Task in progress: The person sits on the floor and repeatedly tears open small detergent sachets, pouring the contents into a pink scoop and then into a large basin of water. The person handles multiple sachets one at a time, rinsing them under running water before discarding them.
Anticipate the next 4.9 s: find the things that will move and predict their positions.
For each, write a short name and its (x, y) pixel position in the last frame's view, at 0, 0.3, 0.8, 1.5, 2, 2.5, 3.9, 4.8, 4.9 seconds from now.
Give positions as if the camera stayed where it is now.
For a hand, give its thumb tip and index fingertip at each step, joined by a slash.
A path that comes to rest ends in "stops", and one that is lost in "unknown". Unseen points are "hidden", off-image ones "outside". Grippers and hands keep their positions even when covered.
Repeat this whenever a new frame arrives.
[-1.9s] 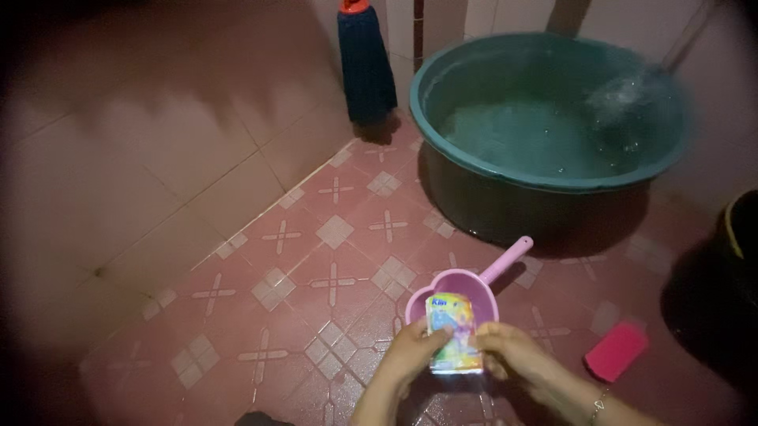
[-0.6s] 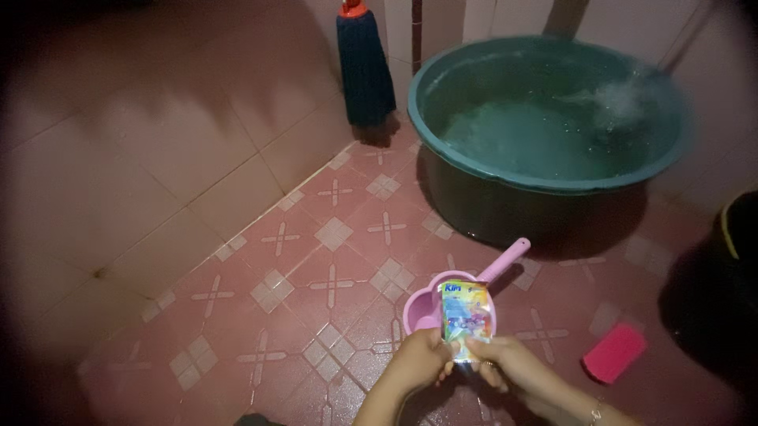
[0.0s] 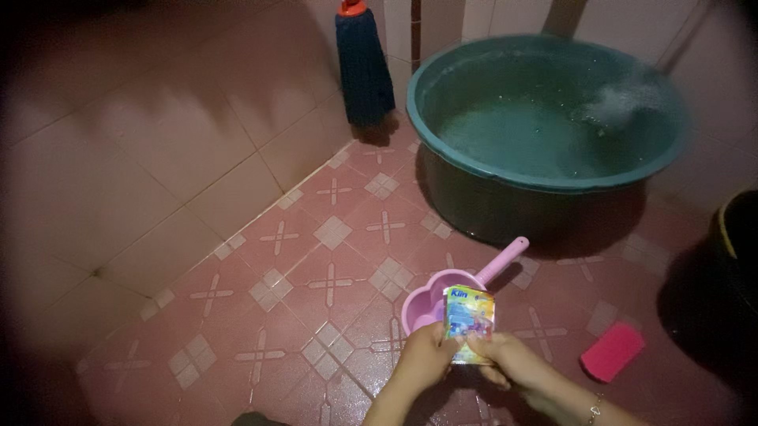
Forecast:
colorful detergent sachet: (470, 323) (469, 331) (471, 345) (470, 345) (467, 346) (463, 340) (480, 372) (456, 300) (460, 299)
left hand: (459, 340)/(458, 341) (458, 342)/(462, 350) (457, 344)/(457, 345) (464, 344)/(459, 343) (463, 340)/(457, 351) (456, 334)/(460, 348) (463, 337)/(458, 340) (452, 331)/(453, 322) (453, 334)/(455, 327)
right hand: (470, 338)/(475, 363) (469, 342)/(464, 351) (467, 345)/(472, 360) (474, 347)/(479, 358) (473, 352)/(488, 361) (468, 336)/(489, 353) (465, 328)/(461, 347) (466, 329)/(462, 335) (464, 335)/(459, 339)

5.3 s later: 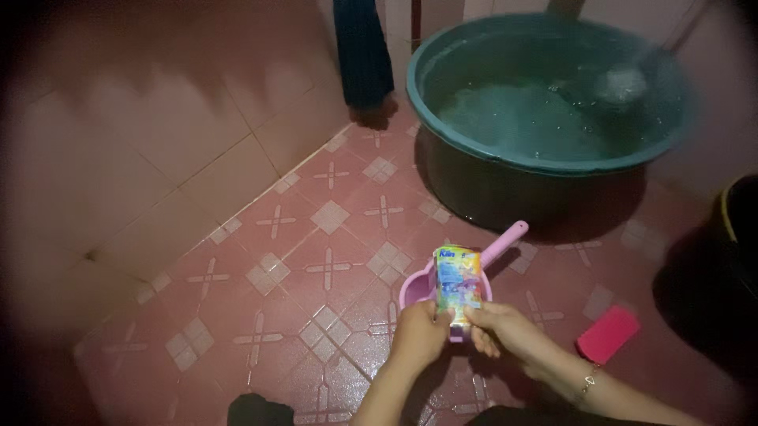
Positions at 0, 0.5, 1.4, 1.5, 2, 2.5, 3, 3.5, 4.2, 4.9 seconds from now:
colorful detergent sachet: (458, 285) (461, 297) (474, 311) (474, 314) (467, 327) (465, 330) (461, 348) (463, 344) (467, 346) (481, 356)
left hand: (449, 314)/(446, 319) (449, 324)/(447, 340) (460, 321)/(457, 344) (459, 323)/(456, 339) (451, 322)/(450, 324) (458, 319)/(453, 328) (455, 337)/(452, 330) (458, 323)/(456, 332) (460, 323)/(463, 326) (467, 321)/(464, 324)
right hand: (470, 313)/(472, 331) (469, 320)/(470, 341) (472, 315)/(462, 323) (471, 316)/(463, 332) (471, 323)/(474, 341) (476, 322)/(480, 335) (476, 342)/(473, 350) (477, 330)/(482, 351) (477, 322)/(480, 340) (472, 313)/(464, 326)

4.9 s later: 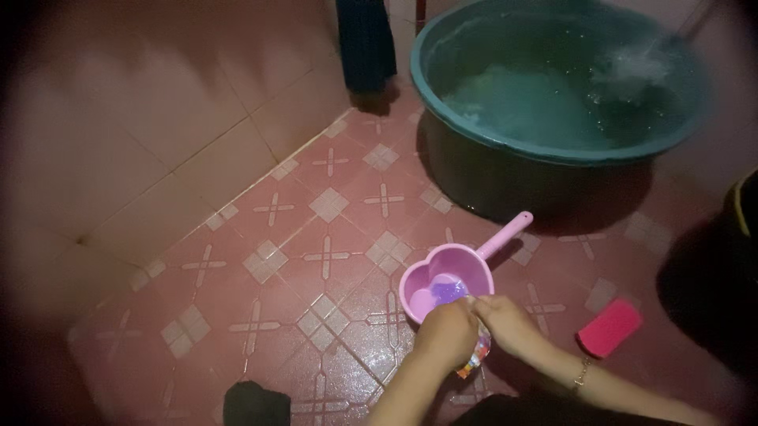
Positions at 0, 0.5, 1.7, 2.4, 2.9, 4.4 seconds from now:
colorful detergent sachet: (478, 346) (473, 329) (490, 194) (502, 178) (522, 165) (665, 46)
left hand: (467, 310)/(464, 313) (467, 312)/(464, 310) (476, 183)/(479, 178) (487, 152)/(486, 152) (512, 140)/(514, 141) (664, 18)/(658, 22)
right hand: (472, 304)/(463, 315) (466, 291)/(467, 308) (525, 108)/(514, 128) (541, 104)/(532, 118) (537, 137)/(533, 133) (688, 16)/(680, 24)

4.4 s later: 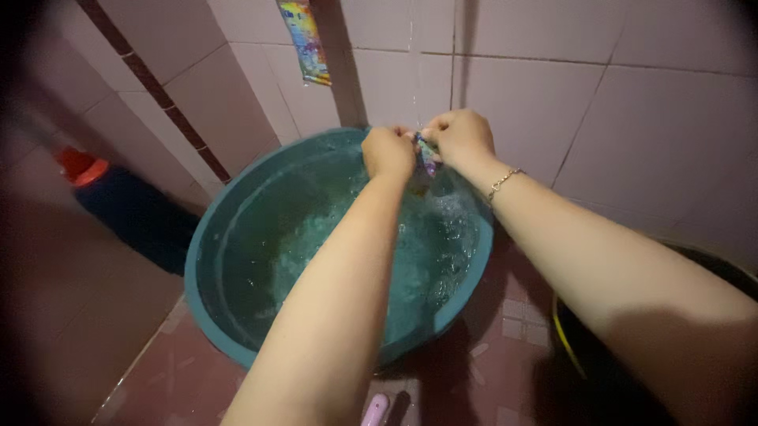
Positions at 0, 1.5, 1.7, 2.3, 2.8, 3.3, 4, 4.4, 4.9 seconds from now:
colorful detergent sachet: (426, 159) (424, 155) (424, 162) (368, 218) (374, 216) (417, 185) (440, 160) stops
left hand: (411, 133)/(410, 136) (412, 130)/(408, 129) (413, 138)/(410, 135) (358, 202)/(364, 193) (373, 245)/(369, 219) (393, 188)/(389, 168) (423, 129)/(418, 130) stops
right hand: (426, 133)/(425, 139) (426, 128)/(426, 134) (424, 131)/(425, 137) (370, 199)/(383, 198) (380, 183)/(383, 184) (434, 156)/(436, 159) (446, 137)/(448, 138) (445, 135)/(444, 137) (444, 129)/(446, 131)

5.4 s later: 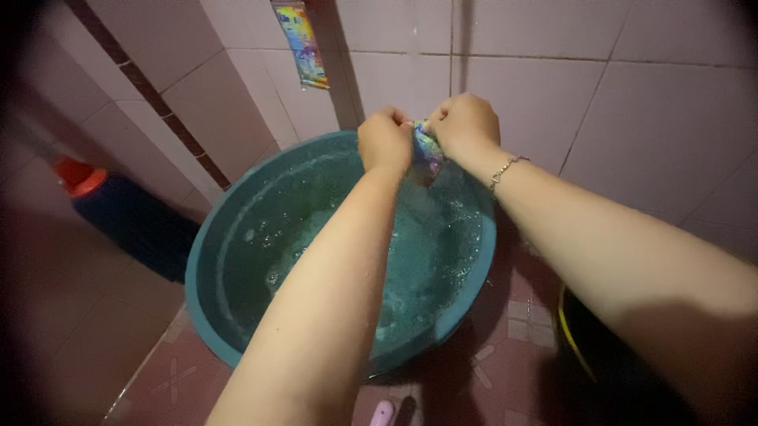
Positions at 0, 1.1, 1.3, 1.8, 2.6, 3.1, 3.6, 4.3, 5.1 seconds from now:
colorful detergent sachet: (425, 151) (425, 147) (422, 146) (423, 151) (414, 178) (417, 178) (400, 211) (359, 343) outside
left hand: (407, 123)/(403, 124) (407, 123)/(402, 122) (408, 122)/(403, 122) (414, 134)/(409, 131) (413, 157)/(409, 152) (416, 171)/(411, 150) (400, 196)/(397, 191) (361, 359)/(330, 355) outside
right hand: (431, 124)/(430, 129) (427, 123)/(429, 126) (428, 127)/(429, 127) (426, 129)/(430, 127) (422, 149)/(428, 144) (434, 153)/(431, 154) (417, 190)/(419, 193) (379, 352)/(377, 342) outside

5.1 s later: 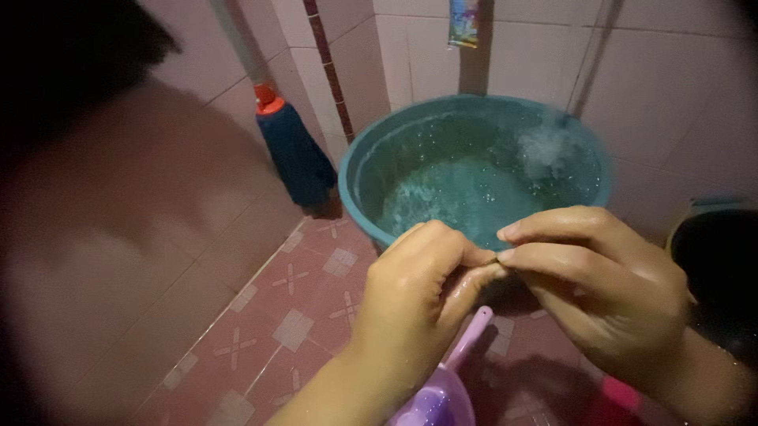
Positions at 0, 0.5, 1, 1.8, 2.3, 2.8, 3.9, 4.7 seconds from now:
colorful detergent sachet: (495, 260) (444, 325) hidden hidden hidden hidden hidden hidden
left hand: (496, 275)/(481, 263) (443, 339)/(440, 322) (430, 370)/(436, 350) (438, 395)/(430, 378) (439, 398)/(430, 385) (443, 407)/(438, 390) (451, 414)/(435, 397) (452, 418)/(436, 402)
right hand: (512, 273)/(515, 251) (463, 332)/(464, 310) (455, 356)/(450, 334) (465, 386)/(458, 368) (465, 390)/(460, 380) (475, 395)/(468, 381) (470, 400)/(465, 390) (467, 404)/(459, 392)

